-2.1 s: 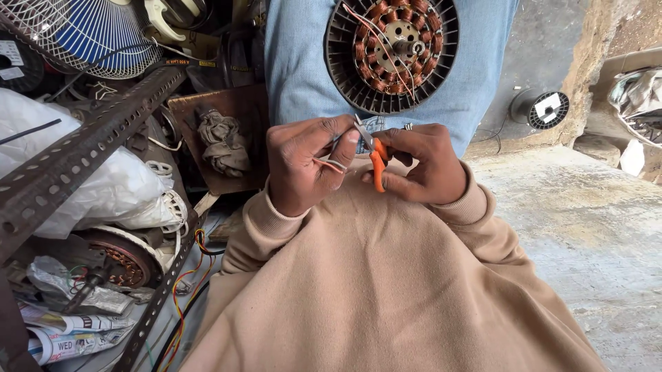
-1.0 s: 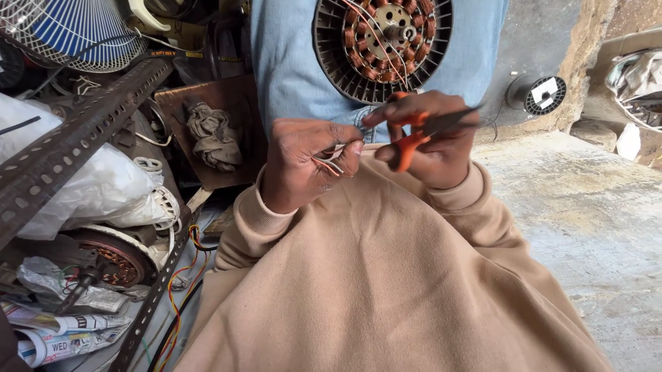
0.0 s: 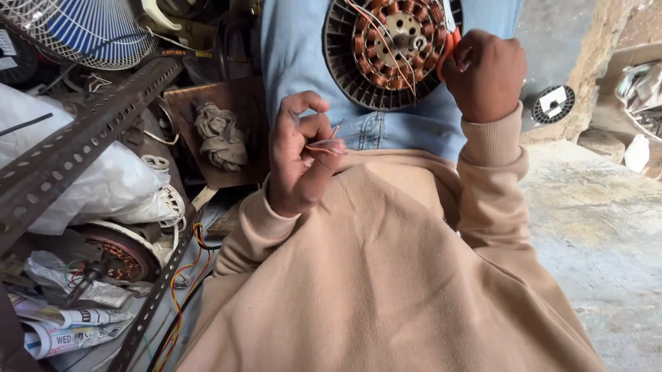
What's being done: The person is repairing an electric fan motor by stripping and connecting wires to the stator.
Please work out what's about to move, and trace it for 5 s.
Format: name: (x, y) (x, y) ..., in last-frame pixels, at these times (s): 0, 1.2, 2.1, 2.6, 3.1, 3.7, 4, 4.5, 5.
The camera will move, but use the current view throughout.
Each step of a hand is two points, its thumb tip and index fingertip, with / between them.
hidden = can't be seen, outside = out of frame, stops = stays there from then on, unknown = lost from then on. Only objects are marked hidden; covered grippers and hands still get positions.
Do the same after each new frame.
orange-handled scissors: (452, 37) (439, 51) stops
pink wire piece: (323, 148) (345, 86) (423, 99) (408, 112) (398, 122) (388, 112) (386, 124) (380, 124) (380, 121)
white wire piece: (325, 143) hidden (335, 56) (294, 70) stops
left hand: (343, 142)/(328, 106) (316, 85)/(330, 106) (325, 38)/(330, 35) (367, 102)/(376, 90) (367, 108)/(362, 98) (386, 115)/(390, 115) (391, 130)/(388, 123) (388, 129)/(370, 116) (382, 127)/(369, 84)
right hand: (455, 60)/(461, 62) (352, 124)/(365, 92) (451, 85)/(447, 87) (438, 96)/(433, 98) (433, 106)/(427, 111) (408, 111)/(415, 85) (384, 125)/(388, 112) (377, 124)/(385, 116) (371, 130)/(371, 122)

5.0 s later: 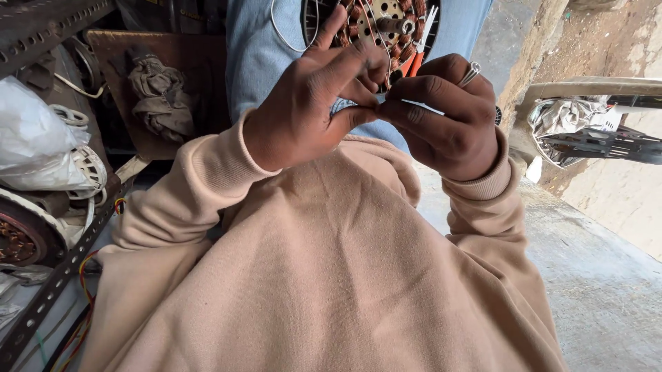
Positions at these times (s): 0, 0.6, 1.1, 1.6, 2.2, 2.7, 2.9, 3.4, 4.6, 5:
pink wire piece: (382, 104) (388, 97) (371, 81) (364, 94) (368, 106) (367, 104) (367, 105) (370, 104) (357, 144) (371, 104)
left hand: (379, 113)/(381, 60) (364, 94)/(321, 57) (346, 98)/(298, 74) (363, 120)/(351, 102) (353, 116)/(340, 110) (352, 112)/(340, 109) (353, 110)/(344, 100) (370, 109)/(368, 58) (374, 105)/(349, 93) (350, 84)/(338, 67)
right hand: (371, 112)/(378, 102) (419, 94)/(423, 66) (355, 109)/(347, 113) (366, 123)/(373, 114) (390, 111)/(394, 102) (393, 99)/(402, 93) (389, 102)/(399, 95) (378, 113)/(379, 96) (373, 114)/(341, 109) (377, 111)/(368, 109)

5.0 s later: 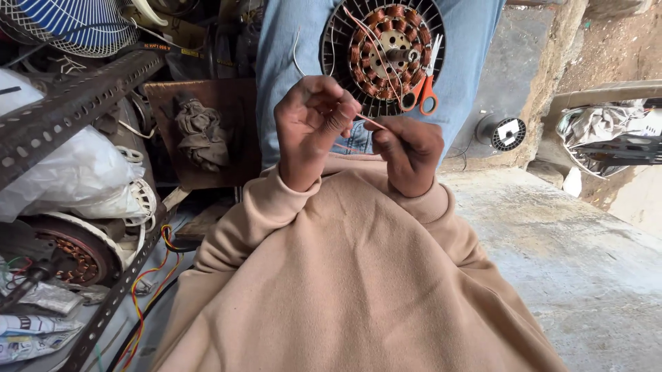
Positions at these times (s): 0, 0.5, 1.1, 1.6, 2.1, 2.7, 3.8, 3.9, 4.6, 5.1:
pink wire piece: (370, 121) (372, 116) (378, 124) (382, 126) (372, 126) (378, 124) (390, 87) (396, 80) (444, 63) (440, 77)
left hand: (349, 105)/(338, 92) (358, 107)/(354, 108) (371, 104)/(368, 112) (355, 112)/(367, 114) (370, 113)/(366, 114) (363, 97)/(360, 105) (373, 87)/(376, 85) (380, 83)/(379, 75) (430, 55)/(436, 45) (430, 64)/(432, 54)
right hand: (377, 127)/(370, 126) (386, 119)/(376, 120) (404, 116)/(398, 105) (408, 118)/(406, 114) (378, 129)/(381, 117) (388, 124)/(387, 119) (399, 87)/(398, 84) (406, 84)/(405, 79) (447, 76)/(445, 70) (440, 88)/(438, 82)

